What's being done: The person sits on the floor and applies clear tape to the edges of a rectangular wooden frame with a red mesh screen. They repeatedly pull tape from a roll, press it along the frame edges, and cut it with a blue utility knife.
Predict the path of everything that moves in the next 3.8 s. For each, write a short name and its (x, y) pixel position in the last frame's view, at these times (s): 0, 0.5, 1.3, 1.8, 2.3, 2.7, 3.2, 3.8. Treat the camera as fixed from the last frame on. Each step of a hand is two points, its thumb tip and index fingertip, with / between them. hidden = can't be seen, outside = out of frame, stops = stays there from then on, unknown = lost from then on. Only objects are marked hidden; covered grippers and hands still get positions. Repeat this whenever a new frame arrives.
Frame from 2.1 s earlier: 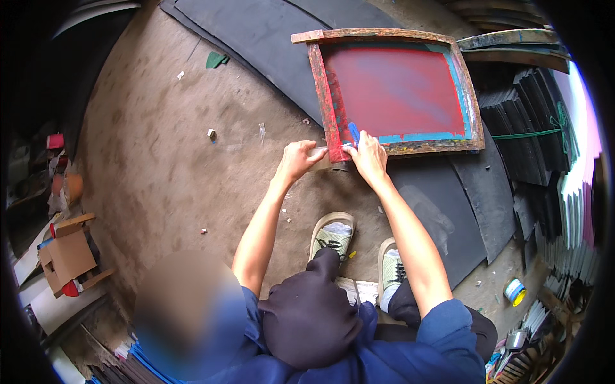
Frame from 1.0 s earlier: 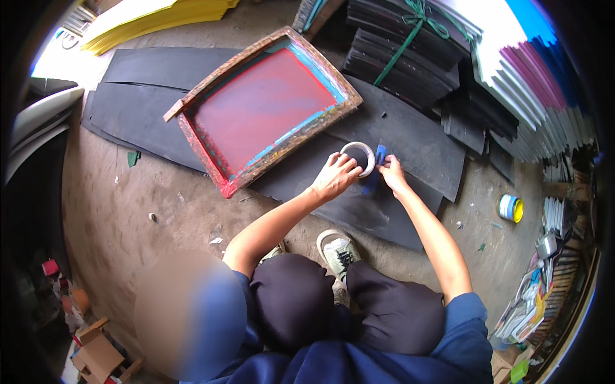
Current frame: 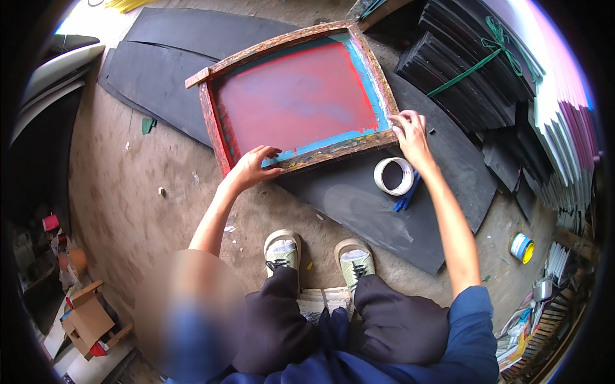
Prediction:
strip of clear tape: (332, 151) (316, 154) (298, 152) (252, 157) (265, 163) (294, 152) stops
left hand: (281, 173)/(279, 151) (246, 176)/(246, 164) (231, 166)/(230, 159) (176, 178)/(176, 159) (189, 181)/(177, 167) (231, 176)/(228, 172) (236, 172)/(234, 166) (238, 171)/(235, 164)
right hand: (396, 129)/(394, 116) (396, 128)/(396, 118) (426, 120)/(429, 112) (449, 90)/(451, 78) (419, 111)/(418, 108) (391, 127)/(395, 123) (386, 127)/(387, 119) (386, 126)/(386, 119)

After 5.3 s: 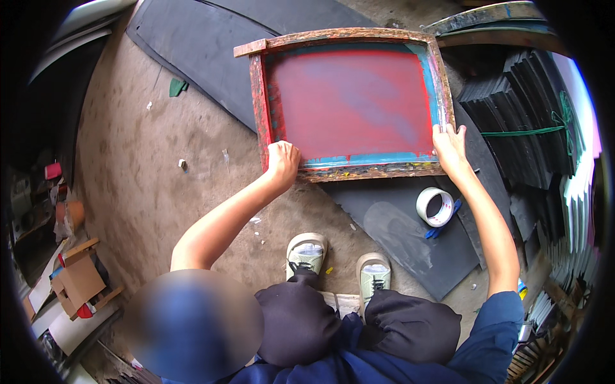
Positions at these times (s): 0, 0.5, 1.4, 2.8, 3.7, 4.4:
strip of clear tape: (365, 161) (352, 158) stops
left hand: (283, 162)/(284, 158) (365, 150)/(372, 136) (428, 153)/(434, 139) (431, 161)/(431, 148) (294, 154)/(281, 141) (257, 152)/(250, 137)
right hand: (438, 148)/(438, 134) (448, 135)/(457, 120) (442, 137)/(456, 121) (443, 137)/(456, 122) (439, 143)/(456, 127) (424, 165)/(400, 166)

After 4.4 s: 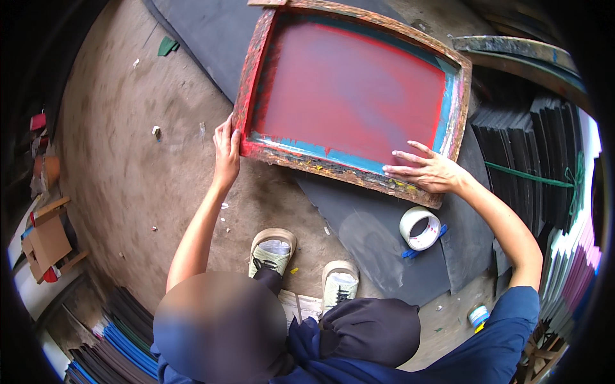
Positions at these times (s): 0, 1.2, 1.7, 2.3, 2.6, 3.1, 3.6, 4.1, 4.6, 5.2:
roll of clear tape: (420, 228) (420, 228) (420, 228) (420, 228) (420, 228) (420, 228) (420, 228) (420, 228) (427, 227) (445, 233)
left hand: (237, 132)/(232, 114) (246, 127)/(240, 108) (246, 124)/(240, 106) (246, 124)/(237, 104) (267, 155)/(281, 129) (265, 154)/(274, 132) (260, 150)/(272, 129) (304, 166)/(324, 150) (407, 234)/(418, 232) (405, 234)/(423, 221)
right hand: (417, 182)/(392, 177) (300, 143)/(273, 137) (302, 135)/(292, 121) (254, 140)/(257, 128) (290, 161)/(295, 135) (392, 194)/(394, 173) (408, 195)/(410, 176) (447, 206)/(455, 192) (435, 252)/(449, 238) (460, 255)/(473, 238)

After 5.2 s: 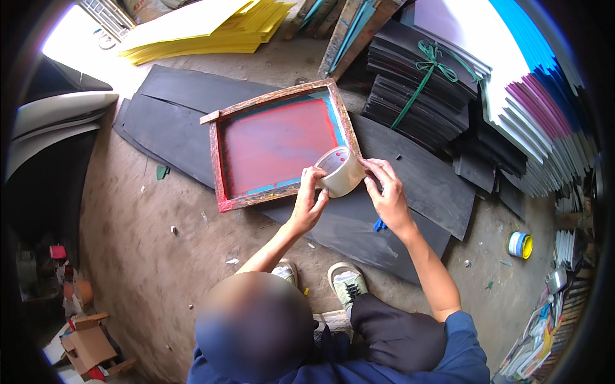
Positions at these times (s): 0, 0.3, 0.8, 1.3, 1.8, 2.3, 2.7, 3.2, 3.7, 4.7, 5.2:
roll of clear tape: (339, 172) (312, 166) (293, 169) (276, 172) (260, 176) (257, 180) (262, 183) (262, 195) (261, 195) (222, 201) (228, 194)
left hand: (327, 194)/(327, 178) (309, 194)/(310, 178) (297, 194)/(294, 181) (281, 175)/(269, 172) (265, 171)/(253, 173) (249, 173)/(245, 180) (252, 177)/(250, 180) (256, 189)/(253, 188) (256, 185)/(251, 186) (220, 184)/(215, 198) (227, 177)/(218, 189)
right hand: (370, 179)/(363, 161) (345, 175)/(342, 161) (320, 167)/(323, 163) (289, 147)/(299, 141) (277, 118)/(290, 114) (305, 101)/(318, 98) (332, 105)/(343, 104) (351, 106)/(362, 106) (364, 100)/(375, 102) (355, 170)/(360, 177) (358, 173)/(365, 177)

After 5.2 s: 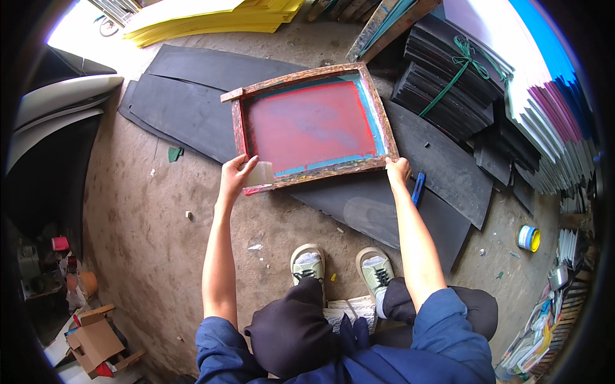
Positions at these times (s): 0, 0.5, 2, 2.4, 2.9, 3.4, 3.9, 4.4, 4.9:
roll of clear tape: (258, 176) (259, 179) (261, 208) (256, 204) (254, 206) (241, 206) (245, 206) (250, 205) (244, 202)
left hand: (256, 157)/(245, 171) (256, 161)/(247, 174) (271, 181)/(253, 191) (248, 181)/(251, 189) (262, 184)/(257, 188) (254, 190)/(244, 195) (259, 189)/(250, 194) (262, 190)/(253, 195) (282, 166)/(269, 156)
right hand: (386, 158)/(391, 163) (387, 158)/(394, 163) (399, 143)/(407, 148) (401, 143)/(409, 147) (402, 143)/(410, 148) (403, 143)/(414, 144) (318, 181)/(307, 159) (285, 204)/(273, 184) (345, 160)/(327, 145)

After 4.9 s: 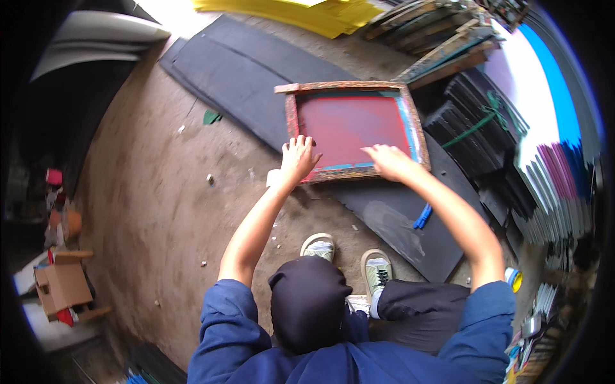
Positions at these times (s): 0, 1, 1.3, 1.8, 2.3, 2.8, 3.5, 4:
roll of clear tape: (274, 179) (274, 179) (274, 179) (290, 184) (289, 185) (289, 185) (278, 181) (336, 157)
blue utility knife: (423, 216) (416, 185) (343, 188) (306, 186) (305, 187) (305, 198) (311, 174) (381, 156)
left hand: (321, 156)/(312, 144) (407, 185)/(410, 178) (305, 161)/(303, 155) (301, 175)/(294, 169) (301, 175)/(293, 166) (302, 175)/(294, 168) (282, 180)/(273, 179) (335, 167)/(330, 152)
right hand: (379, 164)/(367, 148) (407, 189)/(412, 184) (339, 187)/(343, 177) (306, 191)/(311, 186) (306, 190)/(311, 186) (305, 200)/(311, 196) (304, 178)/(316, 171) (380, 159)/(380, 144)

